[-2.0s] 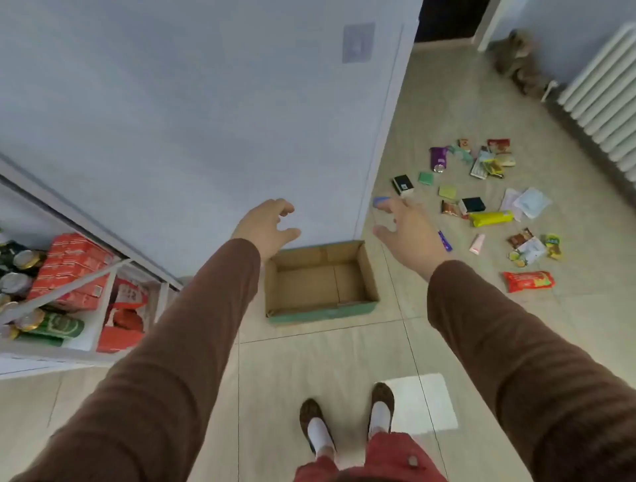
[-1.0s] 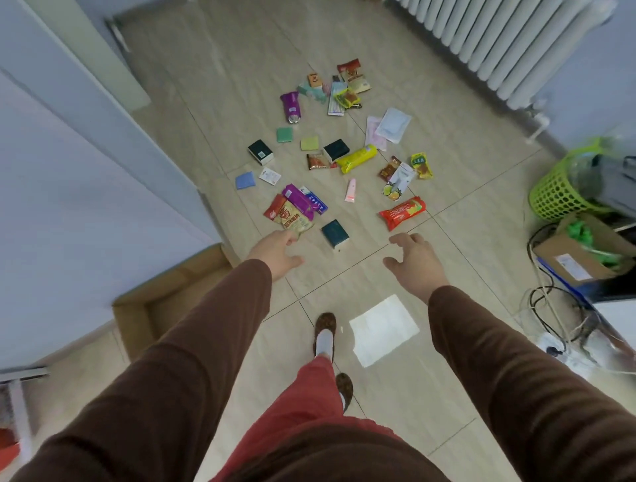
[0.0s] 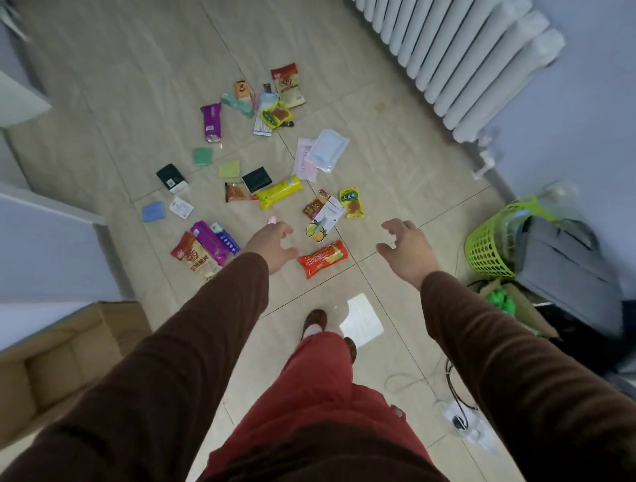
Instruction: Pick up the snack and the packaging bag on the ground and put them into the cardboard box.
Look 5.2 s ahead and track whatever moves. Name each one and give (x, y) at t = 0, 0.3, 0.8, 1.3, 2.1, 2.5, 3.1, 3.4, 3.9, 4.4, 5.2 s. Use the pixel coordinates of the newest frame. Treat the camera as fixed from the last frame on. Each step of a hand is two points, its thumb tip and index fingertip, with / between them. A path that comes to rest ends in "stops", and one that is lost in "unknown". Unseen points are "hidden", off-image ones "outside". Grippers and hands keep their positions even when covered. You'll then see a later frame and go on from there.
cream and red Majiang snack bag: (288, 85) (288, 85) (288, 85) (288, 85) (288, 85) (288, 85) (286, 85) (290, 83) (282, 83) (272, 92) (282, 103)
yellow snack pouch with blue flat pack: (271, 115) (271, 115) (271, 115) (271, 115) (271, 115) (271, 115) (272, 115) (272, 116) (271, 115) (287, 123) (288, 124)
left hand: (298, 251)/(290, 233) (335, 200)/(322, 189) (355, 138)/(341, 134) (360, 128)/(346, 128) (317, 101)/(306, 104) (294, 93)/(284, 93) (281, 112)/(269, 106) (278, 113)/(273, 113) (274, 114)/(259, 111) (288, 119)/(286, 121) (289, 117)/(287, 123)
right hand: (381, 246)/(385, 229) (403, 185)/(403, 169) (418, 110)/(411, 100) (395, 77)/(387, 72) (330, 65)/(323, 64) (299, 72)/(297, 69) (285, 90)/(299, 84) (291, 93)/(295, 91) (290, 90)/(286, 88) (279, 89)/(276, 88) (290, 102)/(287, 103)

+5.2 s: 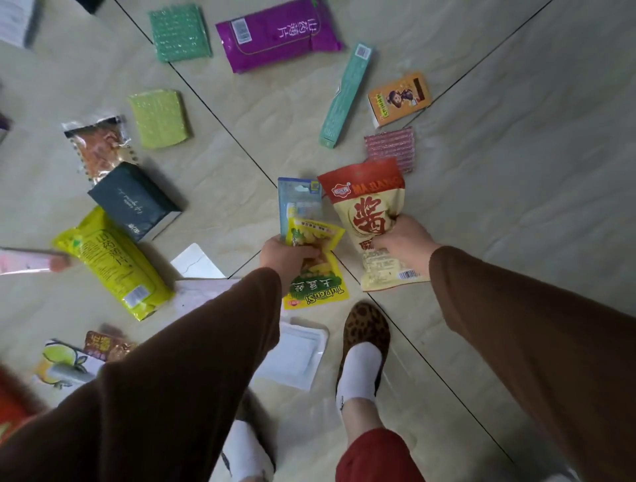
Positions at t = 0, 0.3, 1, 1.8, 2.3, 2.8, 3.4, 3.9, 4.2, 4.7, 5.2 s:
cream and red Majiang snack bag: (372, 223) (350, 256) outside hidden hidden hidden outside outside outside outside outside
yellow snack pouch with blue flat pack: (309, 253) (243, 285) outside outside hidden hidden outside outside outside outside outside
left hand: (320, 259)/(310, 250) (236, 324)/(225, 298) unknown
right hand: (371, 247)/(372, 237) (325, 312)/(327, 293) unknown

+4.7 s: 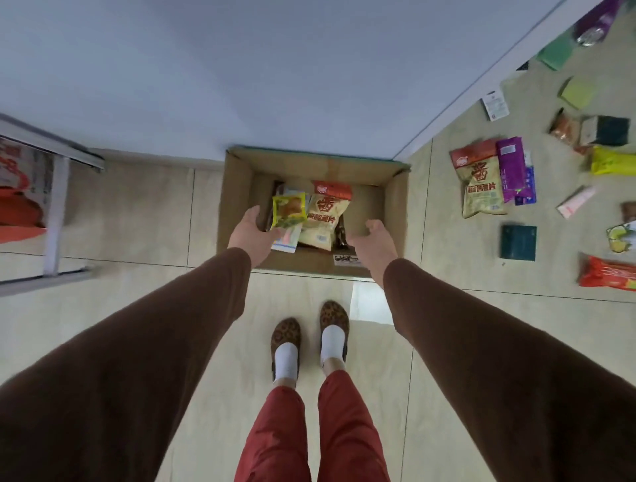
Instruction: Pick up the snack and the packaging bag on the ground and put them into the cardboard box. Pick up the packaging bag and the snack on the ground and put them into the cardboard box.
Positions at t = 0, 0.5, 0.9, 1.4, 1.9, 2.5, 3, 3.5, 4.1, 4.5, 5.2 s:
left hand: (282, 230)/(258, 209) (336, 275)/(329, 237) (525, 389)/(520, 345) outside outside outside outside outside outside outside outside
right hand: (346, 236)/(365, 221) (422, 303)/(430, 279) (627, 445)/(635, 408) outside outside outside outside outside outside outside outside

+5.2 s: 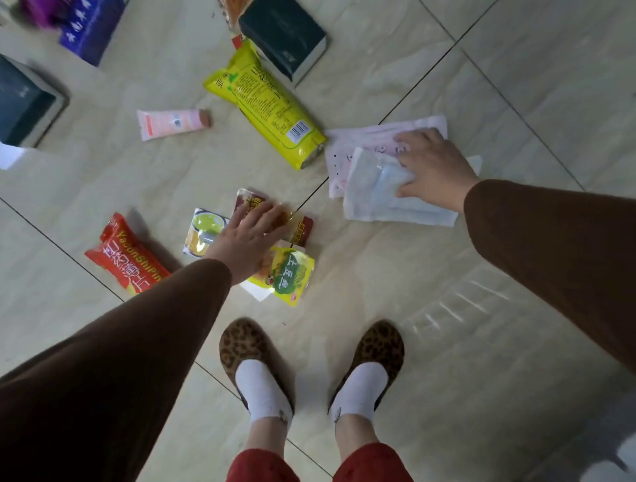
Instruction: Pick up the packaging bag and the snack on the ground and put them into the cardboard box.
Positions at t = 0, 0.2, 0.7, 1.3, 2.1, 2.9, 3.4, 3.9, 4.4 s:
yellow-green snack pouch with white card pack and brown packet: (264, 252) (265, 256) (264, 277) (255, 258) outside hidden hidden hidden hidden
clear and pink face mask packets: (396, 175) (386, 174) (391, 202) (384, 222) (176, 92) hidden hidden hidden outside
left hand: (261, 268)/(282, 226) (263, 266)/(289, 201) (257, 274)/(263, 243) (253, 267)/(241, 254) unknown
right hand: (399, 196)/(406, 168) (390, 198)/(387, 118) (382, 217)/(419, 184) (372, 235)/(411, 216) unknown

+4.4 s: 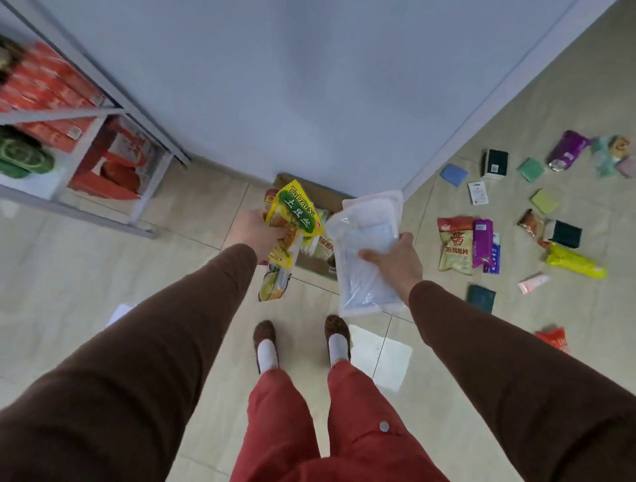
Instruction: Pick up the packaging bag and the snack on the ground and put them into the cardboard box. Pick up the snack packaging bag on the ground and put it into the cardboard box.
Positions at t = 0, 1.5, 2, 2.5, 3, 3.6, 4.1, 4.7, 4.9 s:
yellow-green snack pouch with white card pack and brown packet: (288, 227) (304, 216) stops
clear and pink face mask packets: (367, 253) (344, 237) stops
red tube-shaped snack bag: (553, 339) (553, 339) (553, 339) (553, 339) (553, 339) (553, 339) (553, 339) (546, 326) (537, 312)
yellow tube-shaped snack bag: (575, 262) (575, 262) (575, 262) (575, 262) (575, 262) (575, 262) (575, 262) (557, 267) (566, 275)
left hand: (290, 231)/(283, 232) (392, 260)/(395, 240) (608, 415)/(611, 388) outside outside outside (580, 351)/(582, 335) (545, 330)/(548, 316) (550, 324)/(544, 305)
right hand: (359, 250)/(391, 243) (449, 312)/(466, 307) outside outside outside outside (610, 288)/(612, 272) (578, 289)/(584, 272) (584, 295)/(590, 280)

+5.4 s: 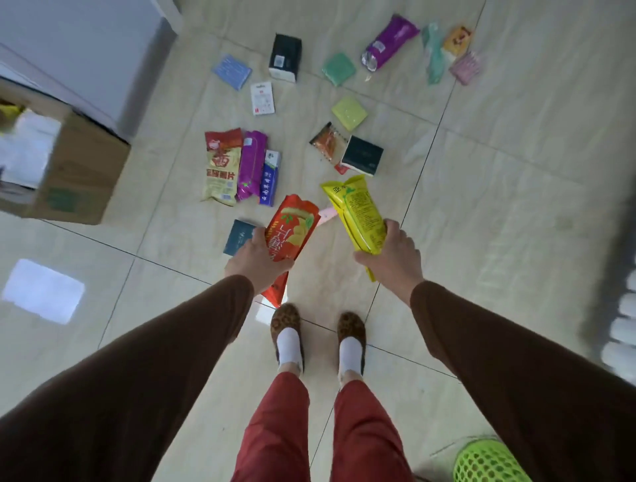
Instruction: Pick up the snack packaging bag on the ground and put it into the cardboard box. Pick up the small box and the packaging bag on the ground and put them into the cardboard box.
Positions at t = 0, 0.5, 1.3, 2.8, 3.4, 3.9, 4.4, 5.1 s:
red tube-shaped snack bag: (284, 244) (146, 253) outside outside outside outside hidden hidden
yellow tube-shaped snack bag: (358, 218) (244, 219) outside (49, 157) (49, 157) hidden hidden hidden
left hand: (295, 257)/(267, 232) (111, 283)/(64, 257) outside outside (58, 300)/(85, 266) (221, 262)/(234, 235) (382, 199)/(387, 173) (482, 61)/(474, 42)
right hand: (355, 255)/(383, 228) (210, 280)/(257, 233) outside outside (105, 351)/(144, 333) (276, 307)/(307, 290) (447, 239)/(465, 223) (544, 61)/(551, 48)

